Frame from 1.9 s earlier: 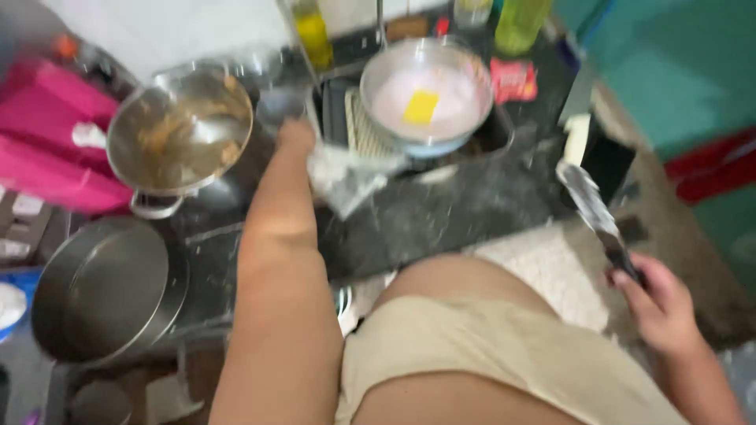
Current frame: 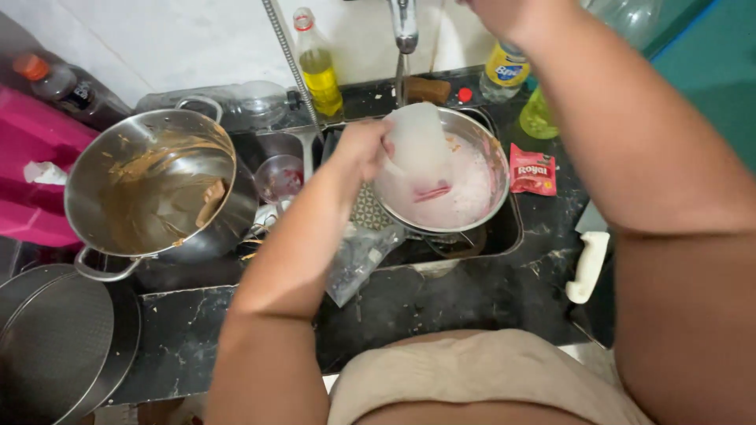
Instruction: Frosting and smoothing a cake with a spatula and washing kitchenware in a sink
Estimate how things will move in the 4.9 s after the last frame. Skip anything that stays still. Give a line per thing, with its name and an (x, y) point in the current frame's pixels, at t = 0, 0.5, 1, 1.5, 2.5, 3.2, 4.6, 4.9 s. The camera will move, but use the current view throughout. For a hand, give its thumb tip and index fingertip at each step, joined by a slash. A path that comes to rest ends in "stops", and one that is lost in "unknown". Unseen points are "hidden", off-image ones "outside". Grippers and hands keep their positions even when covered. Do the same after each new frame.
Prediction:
metal icing spatula with black handle: hidden outside (670, 280) (525, 255) (522, 258) (453, 117) (419, 109) (411, 110)
translucent plastic measuring cup: (416, 142) (402, 127) (408, 117) (413, 118) (411, 161) (411, 129) (409, 137) (409, 136)
left hand: (392, 124)/(384, 128) (411, 109)/(386, 88) (393, 130)/(371, 126) (394, 121)/(372, 116) (410, 142)/(410, 116) (396, 163)/(384, 155) (399, 168)/(390, 166) (399, 168)/(390, 167)
right hand: (486, 5)/(485, 19) (668, 235)/(667, 236) (609, 310)/(607, 312) (513, 299)/(510, 290) (519, 299)/(511, 284) (495, 124)/(492, 94) (440, 80)/(437, 69) (430, 89)/(428, 76)

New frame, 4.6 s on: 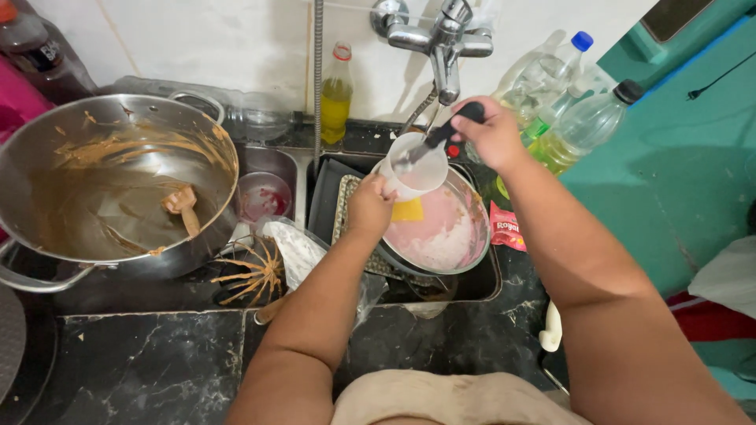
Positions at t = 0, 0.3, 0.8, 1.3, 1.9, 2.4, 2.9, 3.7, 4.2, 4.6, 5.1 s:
metal icing spatula with black handle: (430, 143) (426, 142) (425, 142) (431, 145) (433, 145) (429, 141) (433, 143) (438, 154) (439, 161) (442, 153) (500, 148)
left hand: (396, 195)/(387, 191) (395, 195)/(387, 193) (395, 196)/(385, 194) (396, 194)/(386, 188) (398, 196)/(388, 196) (400, 197)/(387, 202) (398, 195)/(389, 198) (396, 194)/(385, 191) (392, 192)/(380, 197) (392, 193)/(381, 198) (404, 160)/(408, 159)
right hand: (454, 122)/(453, 111) (448, 127)/(448, 115) (444, 128)/(444, 116) (456, 127)/(456, 116) (478, 107)/(479, 101) (476, 87)/(479, 76) (474, 95)/(477, 84) (472, 126)/(473, 120) (476, 123)/(478, 122) (472, 126)/(473, 127) (567, 133)/(562, 133)

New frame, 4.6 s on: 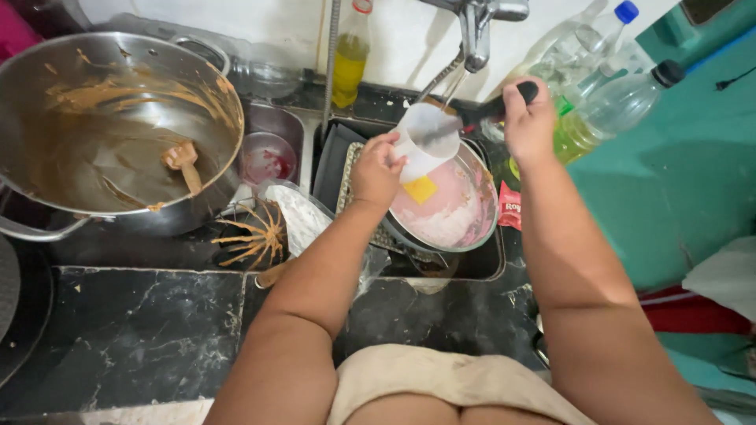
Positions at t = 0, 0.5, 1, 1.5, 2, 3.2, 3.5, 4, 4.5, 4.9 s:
metal icing spatula with black handle: (463, 123) (527, 121) (496, 142) (476, 121) (571, 97) (461, 112) (463, 114) (452, 119) (467, 127) (479, 122)
translucent plastic measuring cup: (426, 139) (434, 135) (373, 93) (386, 109) (433, 109) (427, 113) (429, 115) (429, 113) (424, 125) (420, 126)
left hand: (406, 162)/(394, 167) (423, 127)/(428, 126) (406, 140)/(401, 140) (366, 124)/(376, 113) (409, 110)/(403, 107) (400, 142)/(391, 150) (406, 143)/(393, 142) (406, 139)/(390, 142) (408, 143)/(388, 144) (405, 143)/(382, 147)
right hand: (499, 96)/(500, 97) (603, 110)/(597, 110) (545, 133)/(543, 132) (516, 110)/(516, 110) (628, 87)/(634, 83) (493, 88)/(499, 81) (504, 96)/(509, 86) (489, 123)/(500, 107) (508, 126)/(518, 113) (513, 130)/(529, 115)

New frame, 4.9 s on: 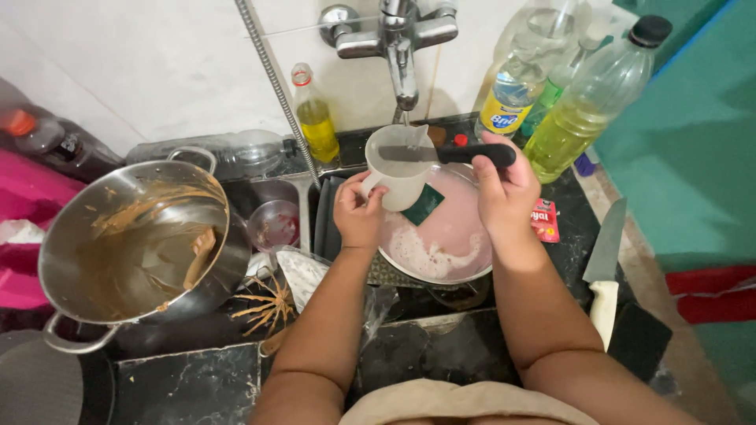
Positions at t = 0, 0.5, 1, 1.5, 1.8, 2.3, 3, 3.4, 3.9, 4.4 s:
metal icing spatula with black handle: (439, 155) (462, 145) (459, 143) (458, 147) (431, 158) (414, 128) (418, 129) (412, 128) (415, 125) (435, 158)
right hand: (477, 154)/(490, 133) (523, 141)/(521, 129) (522, 142)/(518, 134) (515, 143)/(516, 129) (466, 151)/(464, 139) (449, 92)/(443, 89) (454, 90)/(448, 86) (445, 88)/(443, 84) (450, 90)/(447, 85) (487, 148)/(483, 139)

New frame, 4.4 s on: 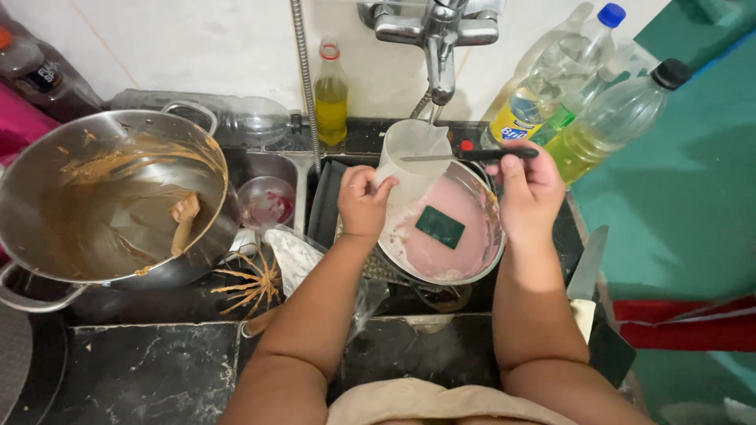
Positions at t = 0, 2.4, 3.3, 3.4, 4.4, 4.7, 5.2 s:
metal icing spatula with black handle: (456, 156) hidden (436, 176) stops
left hand: (398, 179)/(375, 182) (399, 209)/(380, 220) (403, 182)/(381, 187) stops
right hand: (509, 154)/(507, 144) outside (417, 192)/(458, 137) stops

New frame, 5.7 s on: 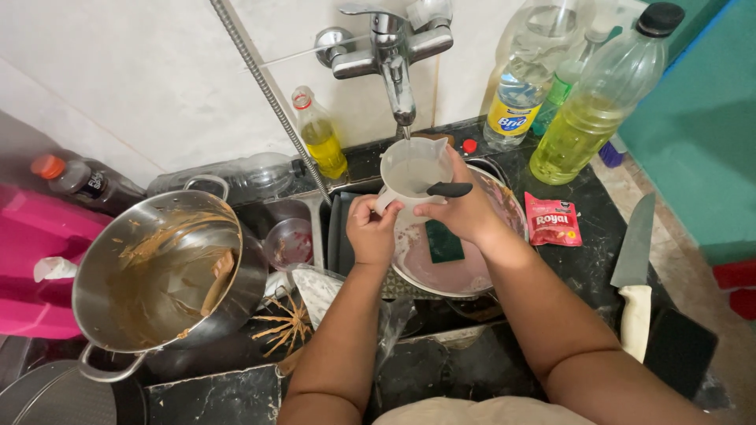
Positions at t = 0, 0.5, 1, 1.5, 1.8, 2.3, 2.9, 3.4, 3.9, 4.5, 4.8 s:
metal icing spatula with black handle: (430, 190) (429, 191) (429, 191) (429, 190) (428, 190) (428, 191) (428, 191) (438, 186) (437, 183) (438, 182) (444, 185)
translucent plastic measuring cup: (415, 175) (415, 175) (415, 175) (415, 176) (414, 176) (414, 176) (415, 176) (418, 176) (421, 174) (421, 174) (430, 177)
chrome faucet lever: (376, 14) (376, 14) (376, 14) (376, 14) (376, 14) (376, 14) (376, 14) (376, 14) (376, 14) (389, 20) (334, 57)
left hand: (403, 202)/(382, 212) (402, 202)/(382, 212) (402, 202)/(382, 211) (402, 203)/(382, 211) (402, 203)/(382, 211) (403, 203)/(382, 212) (401, 202)/(381, 216) (408, 201)/(387, 213) (408, 197)/(394, 204) (409, 199)/(396, 201) (412, 202)/(400, 202)
right hand: (409, 206)/(447, 141) (411, 209)/(448, 145) (412, 209)/(448, 145) (412, 210)/(449, 146) (412, 210)/(448, 146) (403, 209)/(444, 141) (414, 215)/(447, 140) (455, 125)/(409, 137) (450, 42)/(486, 59) (374, 46)/(379, 25) (395, 147)/(395, 68)

